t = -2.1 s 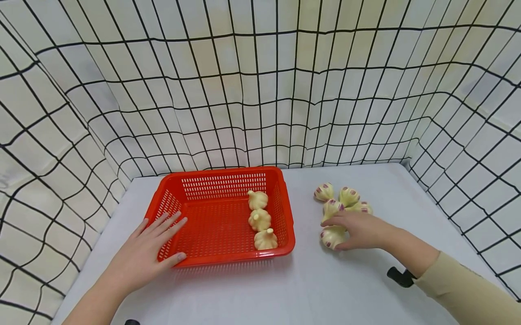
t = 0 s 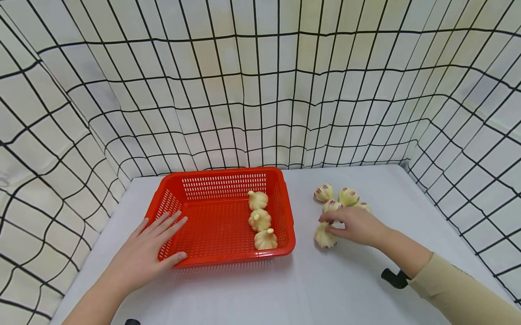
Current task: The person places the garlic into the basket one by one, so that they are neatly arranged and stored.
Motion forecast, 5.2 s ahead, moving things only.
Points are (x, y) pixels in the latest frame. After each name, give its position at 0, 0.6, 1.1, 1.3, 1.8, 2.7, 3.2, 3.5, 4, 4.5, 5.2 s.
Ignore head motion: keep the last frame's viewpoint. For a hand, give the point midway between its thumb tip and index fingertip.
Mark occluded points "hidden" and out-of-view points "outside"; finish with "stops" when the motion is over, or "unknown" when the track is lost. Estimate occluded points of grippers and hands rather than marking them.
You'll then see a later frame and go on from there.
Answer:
white garlic bulb with purple streaks: (325, 237) (317, 210) (285, 188) (271, 185) (244, 188) (238, 196) (242, 200) stops
right hand: (312, 228) (308, 201) (275, 178) (261, 175) (231, 179) (227, 188) (234, 192) (234, 192) (232, 189) (242, 177) (282, 191)

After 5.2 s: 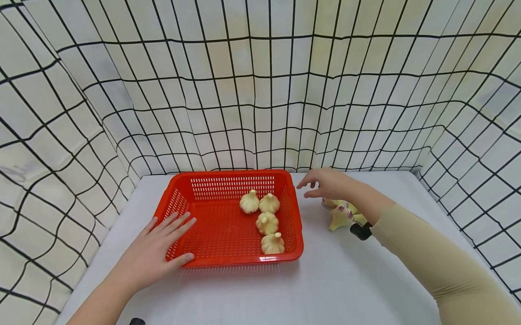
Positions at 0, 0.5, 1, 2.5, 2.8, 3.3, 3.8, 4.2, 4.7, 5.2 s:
white garlic bulb with purple streaks: (340, 218) (340, 218) (340, 218) (331, 226) (330, 227) (330, 227) (330, 228) (330, 229) (331, 230) (329, 218)
right hand: (290, 194) (320, 209) (325, 213) (319, 225) (318, 225) (322, 222) (316, 221) (314, 225) (315, 223) (316, 210)

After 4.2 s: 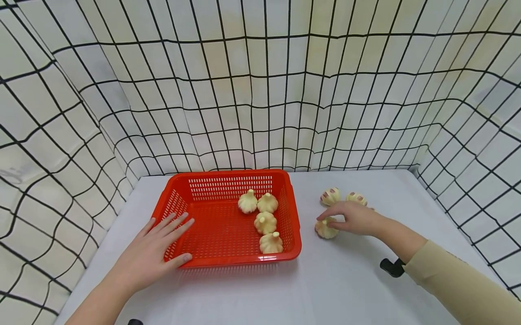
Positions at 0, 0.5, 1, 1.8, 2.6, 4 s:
white garlic bulb with purple streaks: (326, 228) (327, 228) (325, 215) (296, 192) (254, 199) (247, 221)
right hand: (312, 224) (313, 222) (314, 209) (285, 183) (243, 190) (237, 212)

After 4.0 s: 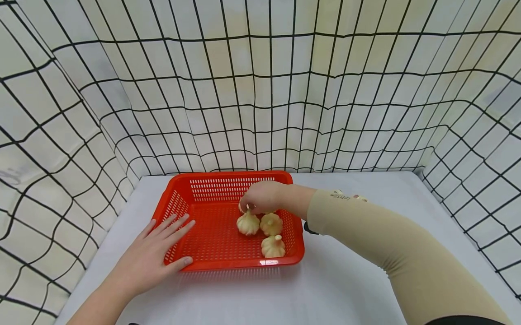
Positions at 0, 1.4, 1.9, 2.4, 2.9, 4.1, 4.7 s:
white garlic bulb with purple streaks: (371, 225) (371, 225) (371, 225) (371, 225) (371, 225) (370, 221) (349, 232)
right hand: (239, 214) (260, 188) (295, 194) (332, 203) (351, 212) (356, 219) (337, 227)

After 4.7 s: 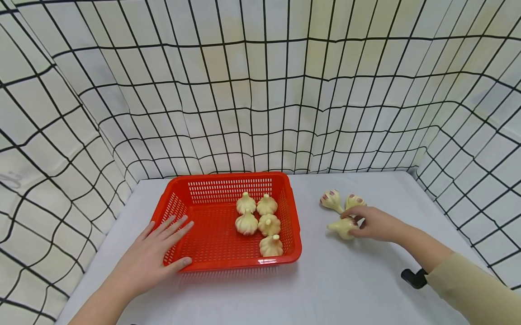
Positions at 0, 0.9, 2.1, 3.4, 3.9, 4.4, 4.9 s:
white garlic bulb with purple streaks: (344, 228) (326, 228) (324, 226) (320, 195) (279, 193) (252, 213) (244, 235)
right hand: (333, 226) (318, 224) (311, 214) (312, 184) (271, 182) (241, 202) (234, 226)

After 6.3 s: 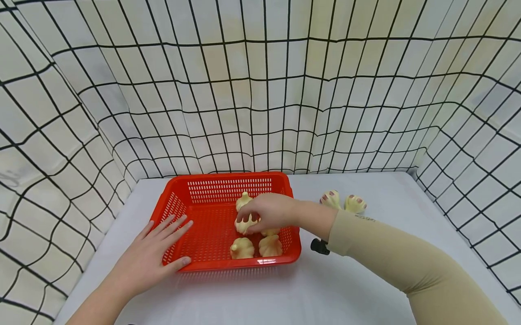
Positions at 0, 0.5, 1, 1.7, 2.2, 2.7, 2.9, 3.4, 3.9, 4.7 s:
white garlic bulb with purple streaks: (355, 204) (355, 204) (355, 204) (355, 204) (353, 205) (354, 205) (355, 205) (356, 213) (340, 235) (334, 238)
right hand: (234, 228) (250, 212) (297, 198) (336, 201) (338, 203) (339, 205) (340, 205) (340, 213) (325, 230) (321, 231)

